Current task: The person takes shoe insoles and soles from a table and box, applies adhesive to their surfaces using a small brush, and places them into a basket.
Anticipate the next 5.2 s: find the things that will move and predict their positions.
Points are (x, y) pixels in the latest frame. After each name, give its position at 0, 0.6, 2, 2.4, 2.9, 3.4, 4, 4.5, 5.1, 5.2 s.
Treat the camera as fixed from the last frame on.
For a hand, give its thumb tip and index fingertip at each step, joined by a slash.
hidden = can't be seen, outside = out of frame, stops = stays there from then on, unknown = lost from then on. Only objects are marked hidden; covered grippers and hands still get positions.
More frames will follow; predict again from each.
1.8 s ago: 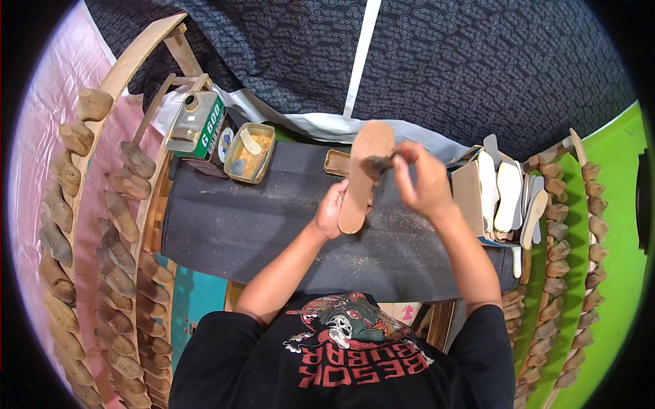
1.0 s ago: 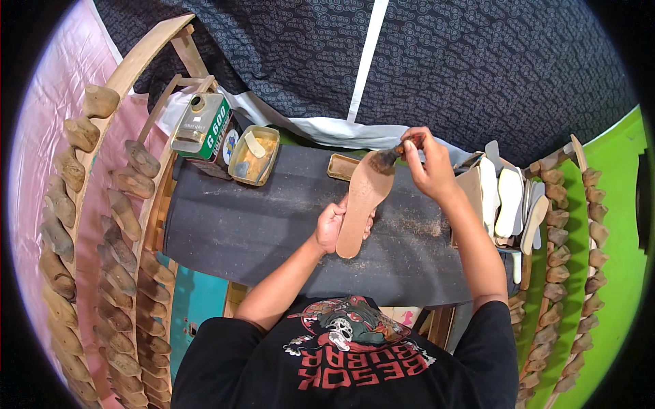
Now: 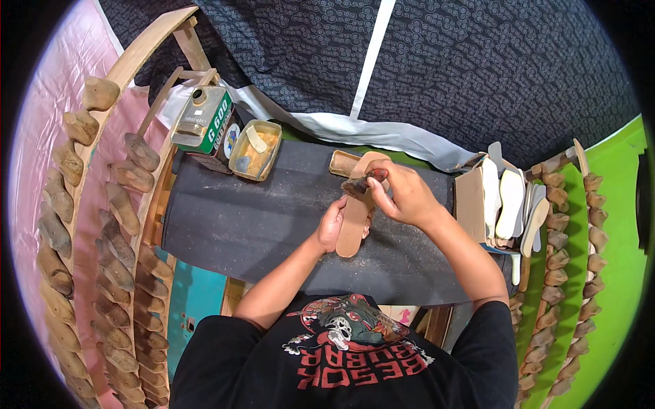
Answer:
small glue brush: (364, 182) (392, 149) (406, 150) (393, 180) (396, 147) (376, 202) (366, 212) (369, 156) (372, 170) (372, 173)
plain tan insole with pale reverse: (358, 207) (365, 206) (358, 197) (353, 195) (364, 201) (358, 195) (355, 193) (334, 217) (316, 207) (323, 206)
left hand: (344, 195)/(371, 207) (348, 200)/(373, 209) (341, 191)/(368, 195) (336, 189)/(363, 194) (345, 196)/(373, 204) (340, 190)/(368, 196) (335, 186)/(364, 191) (318, 212)/(343, 219) (300, 201)/(324, 206) (307, 200)/(331, 206)
right hand: (373, 180)/(374, 171) (398, 150)/(401, 141) (412, 151)/(416, 140) (404, 176)/(408, 165) (403, 151)/(406, 140) (384, 206)/(385, 194) (374, 217)/(374, 207) (381, 149)/(383, 148) (394, 172)/(391, 174) (393, 174)/(388, 178)

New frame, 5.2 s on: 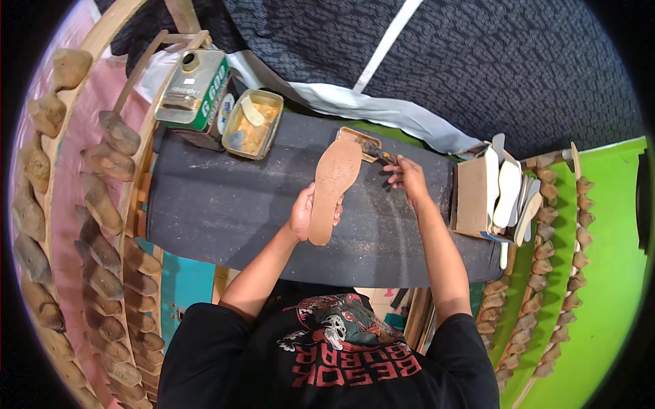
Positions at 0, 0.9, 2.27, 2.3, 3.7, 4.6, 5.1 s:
plain tan insole with pale reverse: (331, 189) (344, 286) (258, 383) (257, 383) (249, 354) (250, 347) (244, 347)
left hand: (313, 182)/(339, 189) (325, 285)/(341, 289) (265, 394)/(246, 391) (267, 394)/(248, 390) (264, 363)/(249, 357) (268, 357)/(254, 349) (262, 370)/(265, 366)
right hand: (399, 155)/(392, 158) (360, 228)/(339, 247) (274, 368)/(256, 368) (273, 367)/(255, 367) (264, 344)/(252, 342) (262, 337)/(257, 332) (337, 344)/(340, 337)

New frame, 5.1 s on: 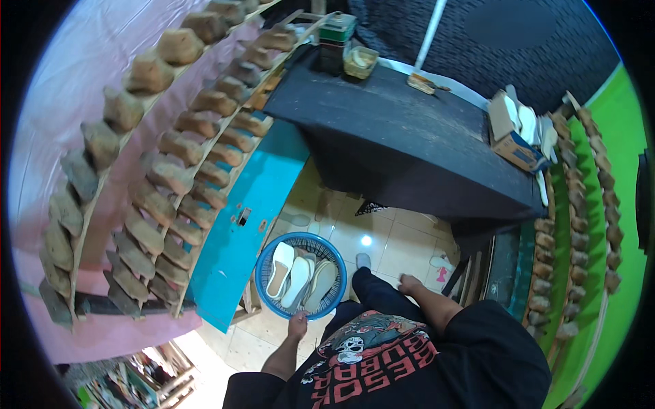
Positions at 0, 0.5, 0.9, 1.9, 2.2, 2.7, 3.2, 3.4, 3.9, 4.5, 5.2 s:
stack of grey and white insoles: (543, 133) (543, 133) (543, 133) (543, 133) (543, 133) (543, 133) (543, 136) (542, 135) (547, 129) (508, 99) (469, 128)
red-printed insole with beige reverse: (549, 138) (549, 138) (549, 138) (549, 138) (549, 138) (549, 138) (548, 144) (547, 144) (551, 130) (515, 96) (477, 123)
left hand: (306, 315)/(310, 312) (315, 285)/(320, 286) (343, 250)/(345, 251) (456, 134)/(459, 138) (474, 130)/(478, 133) (530, 118)/(529, 119) (546, 134)/(538, 130) (545, 136)/(536, 132) (551, 135)/(543, 120) (510, 91)/(502, 88) (475, 120)/(461, 122)
right hand: (399, 287)/(401, 283) (407, 289)/(411, 288) (421, 254)/(421, 254) (462, 206)/(453, 210) (505, 175)/(500, 175) (553, 158)/(560, 160) (543, 142)/(554, 148) (542, 144)/(555, 146) (544, 136)/(558, 135) (512, 108)/(527, 98) (475, 138)/(482, 132)

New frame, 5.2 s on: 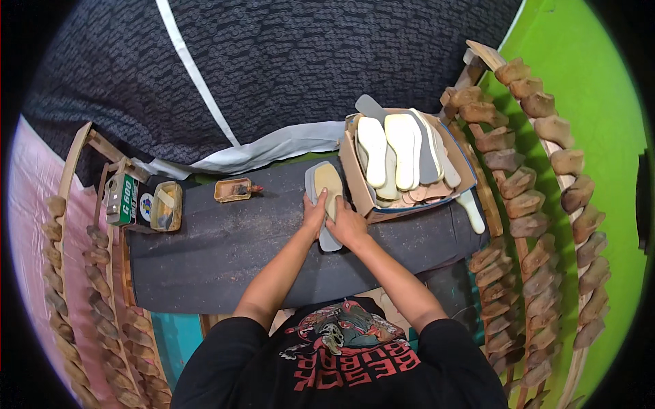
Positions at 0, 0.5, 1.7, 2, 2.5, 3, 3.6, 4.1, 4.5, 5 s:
small glue brush: (247, 189) (247, 189) (247, 189) (249, 185) (241, 185) (239, 180) (191, 192) (182, 206) (181, 234) (176, 211)
stack of grey and white insoles: (321, 206) (328, 204) (288, 212) stops
red-printed insole with beige reverse: (330, 192) (339, 197) (248, 242) (208, 234) (198, 241) (224, 234) stops
left hand: (325, 189)/(315, 190) (312, 195)/(298, 184) (246, 239)/(237, 220) (205, 226)/(215, 217) (181, 230)/(205, 220) (203, 218)/(230, 212) (211, 214)/(241, 208) (210, 212)/(239, 209) (207, 210)/(237, 204) (209, 212)/(240, 209)
right hand: (331, 223)/(341, 200) (337, 231)/(348, 204) (274, 203)/(284, 193) (262, 181)/(270, 180) (255, 171)/(262, 176) (258, 169)/(261, 170) (225, 186)/(224, 179) (222, 202)/(219, 193) (223, 231)/(217, 223) (221, 205)/(218, 198)

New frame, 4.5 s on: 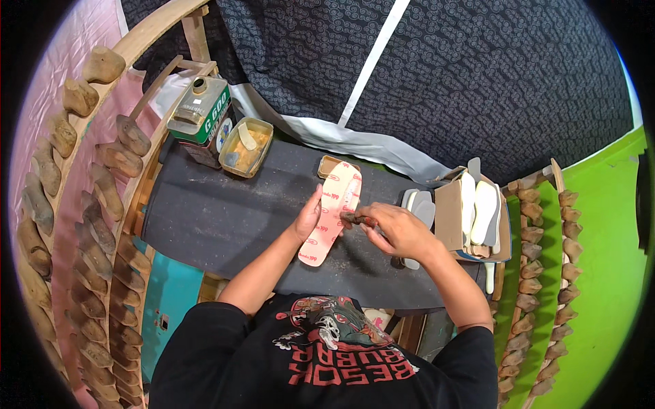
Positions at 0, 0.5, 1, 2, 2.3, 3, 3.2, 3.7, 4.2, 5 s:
small glue brush: (359, 219) (370, 191) (384, 175) (370, 208) (372, 166) (350, 166) (360, 161) (359, 162) (337, 192) (348, 171)
red-printed insole with beige reverse: (333, 214) (336, 217) (341, 219) (337, 217) (331, 216) (303, 216) (308, 216) (326, 214) (323, 217) (330, 217)
left hand: (317, 182)/(351, 192) (321, 186)/(355, 199) (325, 187)/(359, 198) (319, 185)/(355, 198) (314, 187)/(348, 194) (282, 189)/(318, 187) (286, 189)/(322, 187) (307, 187)/(342, 192) (305, 186)/(342, 195) (314, 191)/(346, 200)
right hand: (369, 224)/(364, 213) (380, 199)/(377, 189) (394, 184)/(390, 174) (380, 210)/(373, 202) (380, 165)/(379, 158) (353, 156)/(357, 157) (364, 152)/(367, 154) (368, 153)/(367, 150) (342, 185)/(340, 178) (352, 172)/(351, 162)

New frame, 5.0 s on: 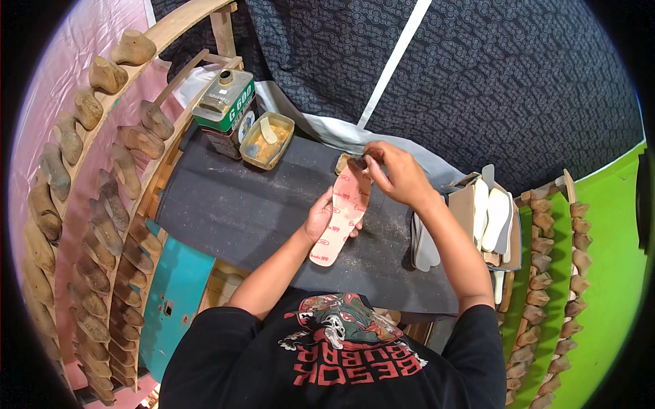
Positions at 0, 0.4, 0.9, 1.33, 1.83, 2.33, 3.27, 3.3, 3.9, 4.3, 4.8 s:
small glue brush: (364, 161) (342, 200) (335, 187) (340, 174) (382, 145) (365, 162) (358, 149) (356, 149) (364, 152) (340, 192) (334, 188)
red-printed insole with beige reverse: (344, 212) (333, 215) (330, 216) (330, 214) (317, 204) (312, 205) (332, 211) (333, 211) (332, 207) (326, 204) (327, 201)
left hand: (330, 186)/(361, 197) (325, 187)/(353, 194) (321, 187)/(350, 193) (320, 186)/(348, 193) (300, 177)/(333, 177) (294, 180)/(325, 178) (323, 183)/(350, 194) (323, 184)/(350, 194) (319, 180)/(348, 187) (313, 175)/(342, 179) (315, 173)/(343, 177)
right hand: (368, 166)/(368, 156) (350, 198)/(345, 189) (344, 186)/(339, 177) (347, 179)/(343, 168) (391, 137)/(389, 140) (367, 151)/(372, 152) (371, 138)/(371, 142) (368, 139)/(369, 142) (366, 151)/(368, 149) (344, 194)/(344, 185) (342, 188)/(340, 179)

